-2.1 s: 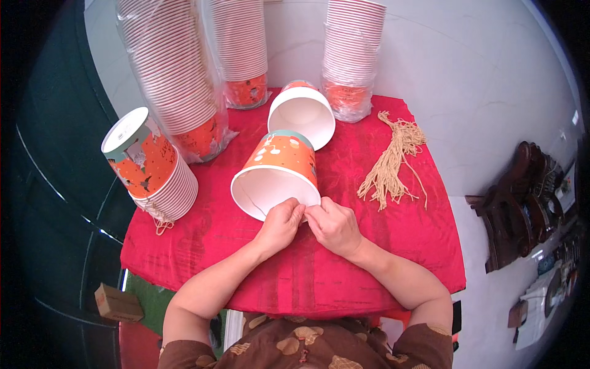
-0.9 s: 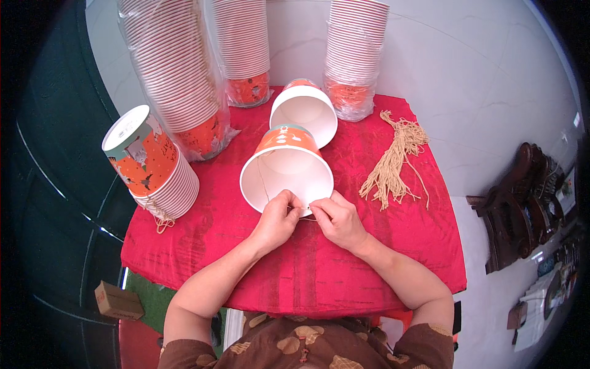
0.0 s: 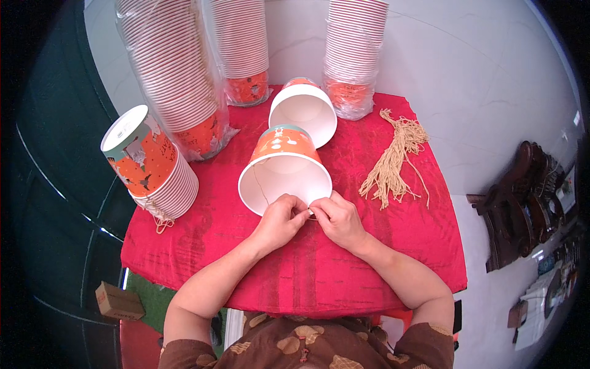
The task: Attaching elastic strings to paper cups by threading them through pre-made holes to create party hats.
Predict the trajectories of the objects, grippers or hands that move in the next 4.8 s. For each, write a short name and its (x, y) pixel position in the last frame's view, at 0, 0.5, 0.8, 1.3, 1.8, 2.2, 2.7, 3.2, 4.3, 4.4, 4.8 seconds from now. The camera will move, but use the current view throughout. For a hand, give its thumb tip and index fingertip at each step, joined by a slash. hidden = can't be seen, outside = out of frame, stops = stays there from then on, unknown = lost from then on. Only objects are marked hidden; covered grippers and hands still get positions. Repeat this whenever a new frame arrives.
orange patterned paper cup: (285, 171) (285, 170) (299, 165) (306, 161) (282, 153) (291, 155) (297, 160) (298, 160) (287, 156) (289, 155) (299, 151)
tan elastic string: (264, 195) (262, 196) (292, 204) (301, 201) (293, 206) (295, 210) (300, 214) (299, 215) (302, 214) (301, 213) (307, 209)
left hand: (303, 209)/(302, 209) (300, 211)/(296, 211) (279, 209)/(274, 217) (290, 190)/(287, 199) (272, 188)/(282, 195) (275, 191)/(288, 201) (278, 194)/(288, 208) (278, 193)/(289, 210) (279, 190)/(291, 199) (278, 189)/(292, 198) (286, 190)/(296, 197)
right hand: (315, 208)/(316, 206) (314, 208)/(316, 205) (324, 195)/(325, 194) (332, 189)/(333, 190) (327, 200)/(329, 200) (324, 205)/(331, 206) (323, 203)/(328, 206) (322, 205)/(330, 210) (321, 201)/(323, 202) (320, 200)/(322, 203) (325, 190)/(322, 201)

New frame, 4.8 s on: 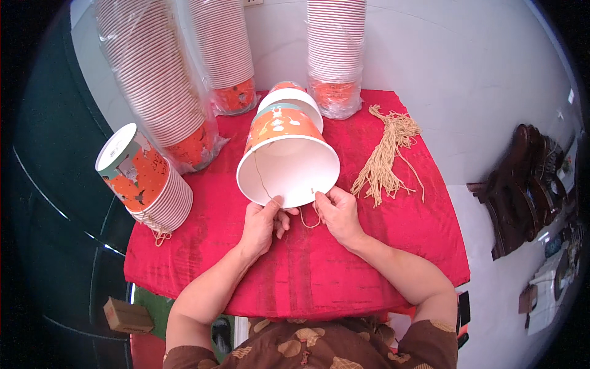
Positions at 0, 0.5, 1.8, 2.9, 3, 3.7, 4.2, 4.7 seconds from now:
orange patterned paper cup: (287, 155) (284, 165) (259, 194) (267, 186) stops
tan elastic string: (300, 212) (290, 232) (287, 239) (289, 228) (289, 228) (278, 225) (281, 245) (281, 245)
left hand: (277, 195)/(288, 202) (316, 247)/(313, 245) (292, 219)/(289, 217) (295, 216)/(294, 223) (295, 215)/(294, 222) (302, 226)/(297, 223) (296, 223)/(295, 221) (297, 223)/(296, 221)
right hand: (316, 192)/(314, 203) (315, 195)/(315, 204) (300, 216)/(296, 215) (310, 205)/(315, 210) (309, 206)/(315, 211) (293, 237)/(291, 236) (305, 216)/(302, 207) (306, 216)/(304, 209)

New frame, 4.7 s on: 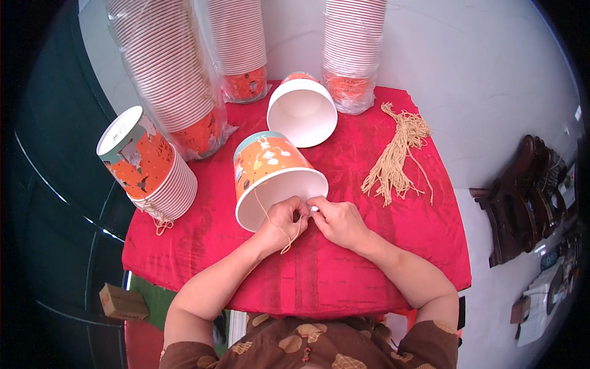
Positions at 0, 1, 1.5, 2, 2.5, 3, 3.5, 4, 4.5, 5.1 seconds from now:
tan elastic string: (288, 240) (291, 238) (292, 238) (293, 235) (290, 238) (287, 237) (283, 226) (286, 230) (290, 221) (294, 218)
left hand: (305, 218)/(303, 215) (306, 214)/(301, 214) (303, 212)/(304, 206) (297, 212)/(297, 205) (301, 210)/(297, 204) (297, 209)/(292, 207) (291, 202)/(287, 203) (305, 208)/(301, 214) (301, 211)/(297, 214) (301, 216)/(300, 212)
right hand: (314, 212)/(313, 204) (316, 207)/(316, 202) (315, 204)/(312, 199) (315, 204)/(311, 197) (313, 205)/(308, 197) (312, 214)/(313, 210) (314, 230)/(315, 227) (317, 216)/(319, 216) (314, 215)/(314, 213) (313, 217)/(313, 215)

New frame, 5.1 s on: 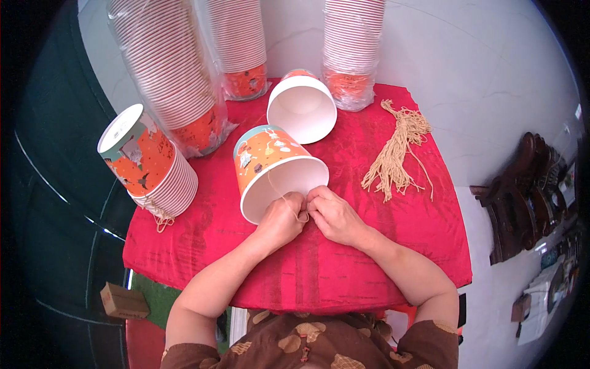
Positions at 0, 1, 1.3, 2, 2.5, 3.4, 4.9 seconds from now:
tan elastic string: (295, 214) (287, 219) (290, 218) (295, 226) (293, 228) (292, 225) (293, 216)
left hand: (302, 212)/(301, 208) (303, 213)/(298, 210) (300, 211)/(297, 210) (302, 198)/(301, 202) (307, 200)/(307, 205) (305, 193)/(307, 203) (300, 207)/(296, 207)
right hand: (314, 213)/(314, 211) (309, 221)/(310, 216) (314, 221)/(315, 218) (325, 195)/(326, 198) (314, 205)/(312, 195) (313, 204)/(314, 202) (311, 205)/(313, 203)

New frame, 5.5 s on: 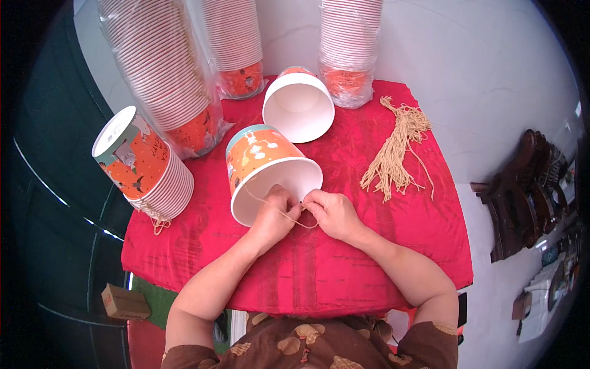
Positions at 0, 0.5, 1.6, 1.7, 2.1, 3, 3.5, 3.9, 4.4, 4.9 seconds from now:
orange patterned paper cup: (270, 172) (272, 170) (268, 173) (268, 174) (267, 172) (321, 127) (290, 162) (289, 161) (311, 175) (286, 162)
tan elastic string: (292, 220) (294, 219) (289, 213) (289, 213) (288, 212) (328, 178) (318, 218) (320, 209) stops
left hand: (298, 207)/(292, 208) (301, 210)/(297, 210) (291, 205)/(287, 207) (292, 205)/(287, 207) (293, 203)/(289, 204) (285, 208)/(294, 207) (241, 163)/(273, 157) (243, 166)/(272, 158) (269, 196)/(286, 170) (236, 167)/(268, 155)
right hand: (307, 204)/(308, 202) (309, 204)/(309, 204) (318, 211)/(315, 208) (319, 211)/(315, 209) (314, 208)/(315, 208) (353, 162)/(350, 171) (344, 169)/(344, 170) (333, 173)/(339, 174) (338, 174)/(340, 164) (338, 175)/(339, 178)

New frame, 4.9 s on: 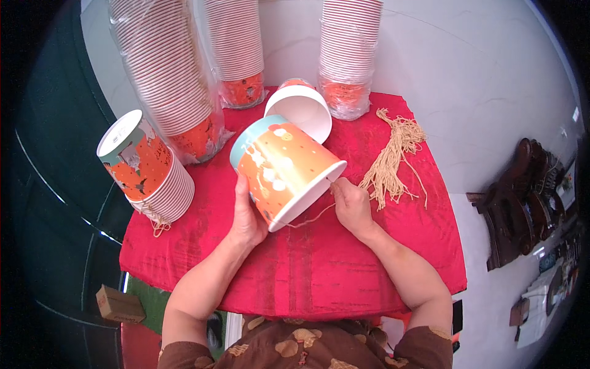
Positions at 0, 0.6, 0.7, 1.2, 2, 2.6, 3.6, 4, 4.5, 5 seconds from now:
orange patterned paper cup: (285, 171) (280, 170) (280, 170) (283, 172) (277, 168) (293, 176) (271, 160) (287, 173) (314, 165) (313, 166)
tan elastic string: (315, 218) (308, 212) (307, 213) (308, 212) (313, 205) (297, 221) (300, 220) (301, 220) (356, 184) (358, 177)
left hand: (237, 174)/(268, 164) (225, 163)/(264, 158) (226, 164)/(264, 159) (229, 163)/(267, 160) (234, 168)/(263, 163) (257, 181)/(274, 170) (267, 193)/(228, 167) (253, 183)/(264, 169) (289, 202)/(284, 194) (295, 209)/(293, 209)
right hand: (334, 184)/(336, 187) (331, 189)/(328, 186) (331, 189)/(329, 185) (335, 184)/(332, 188) (333, 191)/(334, 177) (301, 225)/(298, 216) (306, 215)/(313, 218) (301, 226)/(306, 218) (310, 211)/(319, 216) (305, 216)/(312, 215)

